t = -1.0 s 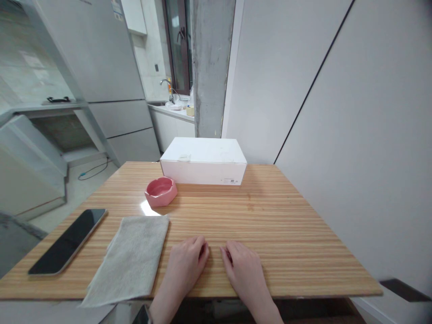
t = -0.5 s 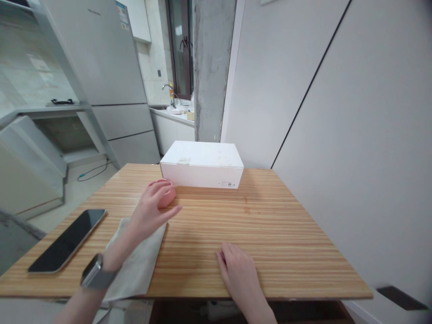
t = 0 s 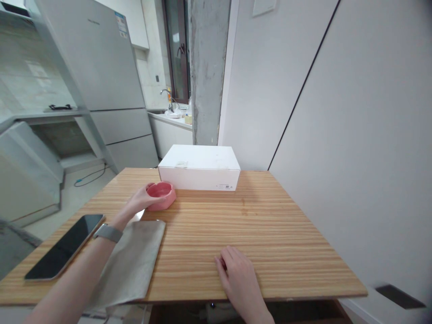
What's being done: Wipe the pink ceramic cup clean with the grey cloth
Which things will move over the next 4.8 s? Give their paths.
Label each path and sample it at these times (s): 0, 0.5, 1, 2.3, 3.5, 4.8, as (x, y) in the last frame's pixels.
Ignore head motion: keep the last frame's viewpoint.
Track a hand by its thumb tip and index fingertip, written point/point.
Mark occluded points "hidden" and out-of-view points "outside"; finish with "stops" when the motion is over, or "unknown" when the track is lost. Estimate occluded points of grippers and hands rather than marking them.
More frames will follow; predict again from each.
pink ceramic cup: (186, 199) (204, 200) (204, 200) (204, 200) hidden (207, 211)
grey cloth: (134, 262) (134, 262) (134, 262) (255, 205) (206, 210) (213, 204)
right hand: (220, 258)/(220, 268) (221, 259)/(221, 269) (221, 258)/(221, 269) (273, 201)/(272, 197) (208, 239)/(197, 216) (211, 224)/(202, 215)

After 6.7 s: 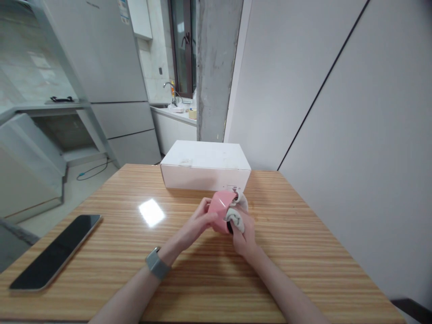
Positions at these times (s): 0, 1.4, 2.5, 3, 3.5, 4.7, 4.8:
pink ceramic cup: (222, 211) (223, 209) (203, 203) (211, 211) (222, 208) stops
grey cloth: (236, 213) (239, 209) (248, 200) (228, 204) (236, 204) (236, 199) (237, 199)
left hand: (217, 210)/(223, 204) (217, 210)/(222, 200) (190, 189)/(205, 190) (198, 192)/(211, 193) (215, 205)/(210, 195) (219, 214)/(211, 193) (220, 214)/(209, 192)
right hand: (231, 221)/(223, 222) (235, 214)/(229, 222) (263, 192)/(255, 188) (227, 204)/(223, 193) (241, 197)/(230, 194) unknown

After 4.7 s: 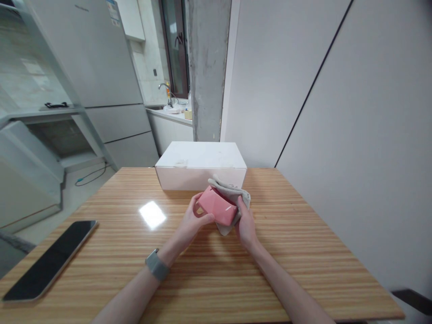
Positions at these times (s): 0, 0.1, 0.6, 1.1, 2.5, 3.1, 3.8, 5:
left hand: (214, 214)/(207, 193) (215, 214)/(205, 192) (215, 210)/(203, 192) (214, 212)/(203, 191) (216, 213)/(203, 186) (222, 221)/(206, 188) (216, 213)/(203, 191) (221, 217)/(197, 190)

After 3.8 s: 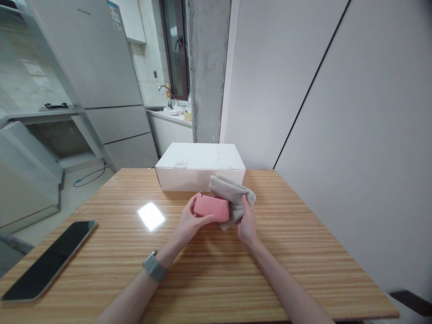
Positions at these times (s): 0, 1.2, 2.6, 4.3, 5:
pink ceramic cup: (212, 208) (211, 205) (219, 210) (198, 200) (216, 213)
grey cloth: (233, 198) (233, 204) (239, 198) (212, 207) (228, 204)
left hand: (215, 214)/(203, 192) (220, 218)/(196, 191) (222, 222)/(204, 191) (189, 193)/(212, 193) (207, 205)/(213, 199)
right hand: (244, 195)/(238, 189) (240, 201)/(230, 192) (247, 196)/(236, 191) (216, 232)/(211, 209) (236, 196)/(223, 194)

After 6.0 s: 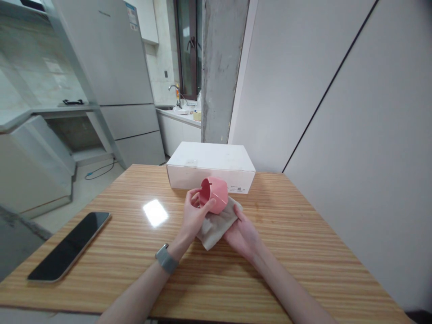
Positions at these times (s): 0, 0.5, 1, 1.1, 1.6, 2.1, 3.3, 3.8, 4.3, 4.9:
pink ceramic cup: (214, 195) (211, 197) (227, 212) (228, 213) (219, 205) (214, 201) (244, 208) (281, 206) (283, 210) (282, 210)
grey cloth: (218, 222) (225, 219) (237, 198) (237, 199) (221, 231) (222, 228) (303, 269) (311, 271) stops
left hand: (215, 199)/(203, 191) (220, 208)/(202, 185) (231, 222)/(217, 190) (232, 222)/(219, 191) (226, 213)/(209, 187) (219, 207)/(202, 185) (255, 216)/(238, 190) (299, 215)/(280, 190) (297, 225)/(286, 195) (289, 223)/(283, 187)
right hand: (232, 204)/(218, 200) (239, 200)/(226, 196) (246, 198)/(232, 195) (244, 198)/(230, 196) (234, 203)/(220, 199) (234, 204)/(221, 201) (309, 245)/(303, 232) (318, 253)/(306, 235) stops

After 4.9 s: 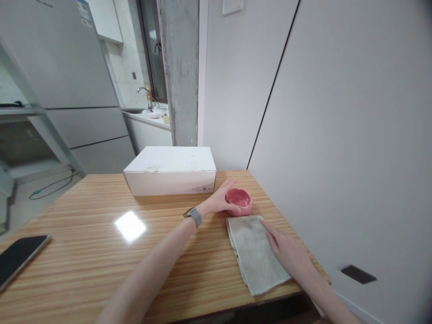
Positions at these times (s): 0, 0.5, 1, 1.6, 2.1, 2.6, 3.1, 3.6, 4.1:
left hand: (242, 212)/(239, 182) (176, 243)/(177, 251) (164, 259)/(163, 273) (162, 261)/(162, 274) (163, 260)/(162, 273) (162, 260)/(162, 273) (162, 260)/(162, 273) (161, 261)/(160, 273) (245, 210)/(227, 183)
right hand: (269, 234)/(262, 222) (199, 250)/(200, 261) (189, 258)/(187, 269) (189, 259)/(188, 270) (188, 258)/(188, 270) (188, 259)/(188, 271) (188, 259)/(187, 270) (188, 259)/(187, 271) (192, 256)/(192, 269)

